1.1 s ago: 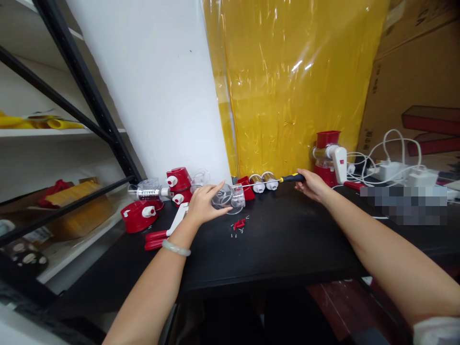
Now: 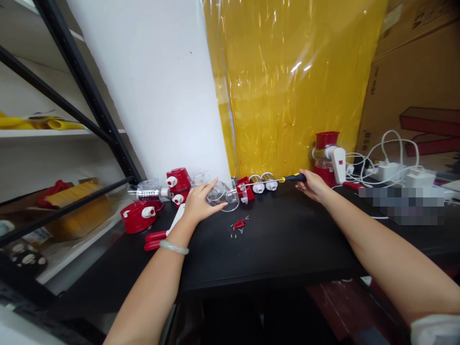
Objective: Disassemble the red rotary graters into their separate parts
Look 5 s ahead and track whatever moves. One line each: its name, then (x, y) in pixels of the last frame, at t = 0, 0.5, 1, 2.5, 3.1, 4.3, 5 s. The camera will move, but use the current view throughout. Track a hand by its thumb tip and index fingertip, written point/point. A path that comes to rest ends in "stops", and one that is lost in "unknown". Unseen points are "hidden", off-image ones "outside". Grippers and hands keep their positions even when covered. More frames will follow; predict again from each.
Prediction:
clear plastic grater housing: (219, 193) (210, 177) (213, 183) (214, 181) stops
left hand: (225, 202)/(218, 179) (212, 186)/(194, 176) (221, 192)/(201, 192) (222, 190)/(203, 187) (223, 185)/(205, 184) (213, 187)/(216, 175) (211, 187)/(213, 178)

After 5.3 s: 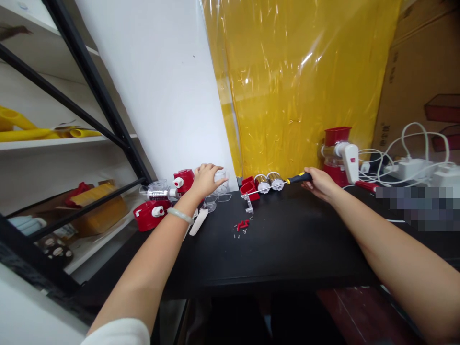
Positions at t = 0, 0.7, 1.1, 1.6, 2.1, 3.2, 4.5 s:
black and yellow screwdriver: (283, 182) (280, 189) (281, 188) (286, 183) (280, 193) (278, 196) (285, 196)
small clear plastic mounting plate: (249, 203) (247, 211) (246, 213) (237, 209) (227, 207) hidden (233, 215)
left hand: (227, 181)/(224, 172) (243, 210)/(243, 204) (243, 207)/(243, 204) (235, 203)/(236, 200) (224, 201)/(224, 201) (246, 217)/(244, 218) (234, 219)/(237, 215)
right hand: (303, 168)/(309, 176) (300, 172)/(303, 178) (300, 171)/(305, 178) (305, 168)/(311, 175) (297, 175)/(303, 181) (294, 177)/(299, 183) (305, 183)/(307, 189)

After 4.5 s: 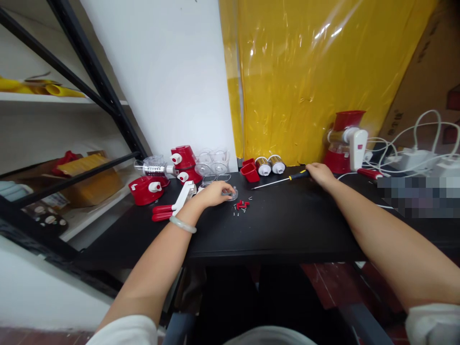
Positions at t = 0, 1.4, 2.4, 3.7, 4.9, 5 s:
small clear plastic mounting plate: (231, 194) (222, 201) (206, 183) (207, 184) hidden hidden
left hand: (232, 198)/(235, 194) (219, 194)/(219, 190) (198, 179)/(196, 180) (198, 185)/(202, 182) (215, 177)/(214, 178) (222, 180)/(222, 181)
right hand: (306, 167)/(307, 173) (296, 176)/(302, 185) (296, 178)/(300, 185) (295, 178)/(300, 184) (294, 182)/(298, 180) (294, 181)/(298, 179)

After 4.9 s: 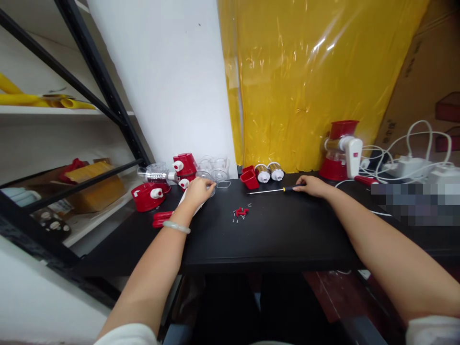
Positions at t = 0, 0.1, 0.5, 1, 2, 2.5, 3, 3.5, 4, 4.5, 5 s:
red rotary grater with crank: (340, 152) (340, 152) (340, 152) (340, 152) (334, 154) (332, 152) (319, 141) (269, 178) (259, 186) (253, 190) (253, 190)
red food pusher: (344, 128) (344, 128) (344, 128) (344, 128) (337, 129) (338, 129) (327, 106) (276, 145) (269, 151) (270, 151) (266, 151)
left hand: (216, 185)/(215, 185) (223, 188)/(223, 188) (241, 202)/(241, 200) (238, 199)/(238, 198) (236, 199)/(237, 198) (235, 198)/(236, 198) (234, 198)/(234, 197) stops
right hand: (293, 189)/(297, 187) (293, 189)/(297, 187) (293, 184)/(298, 183) (294, 182)/(297, 182) (327, 134)/(353, 114) (328, 144)/(347, 125) (318, 128)/(340, 99) (272, 169)/(285, 138) (263, 162)/(277, 147) (271, 153)/(279, 148) (268, 150)/(272, 149)

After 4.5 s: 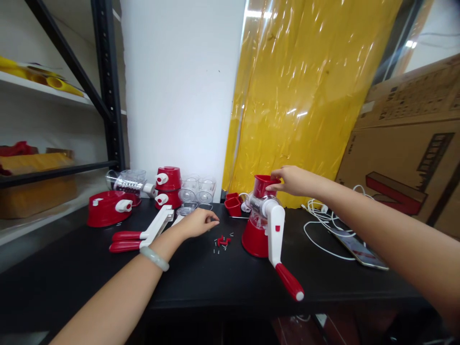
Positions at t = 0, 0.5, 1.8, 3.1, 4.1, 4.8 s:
red food pusher: (265, 186) (263, 186) (230, 195) (230, 194) (232, 191) (232, 191)
left hand: (219, 223)/(218, 223) (219, 222)/(218, 222) (210, 219)/(210, 218) (211, 221)/(210, 220) (211, 219)/(210, 219) (214, 220)/(214, 220)
right hand: (266, 188)/(271, 185) (265, 185)/(268, 185) (227, 192)/(223, 188) (229, 194)/(226, 188) (230, 180)/(225, 176) (282, 186)/(269, 187)

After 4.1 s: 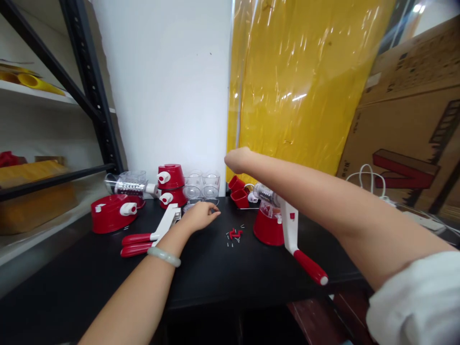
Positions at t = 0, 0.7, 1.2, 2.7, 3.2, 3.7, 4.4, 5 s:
left hand: (220, 213)/(219, 213) (224, 213)/(223, 214) (222, 212)/(221, 212) (248, 236)/(242, 224) (238, 218)/(238, 200) (248, 219)/(243, 202) (256, 187)/(250, 196) (255, 188)/(250, 195)
right hand: (235, 171)/(230, 168) (291, 172)/(277, 175) unknown

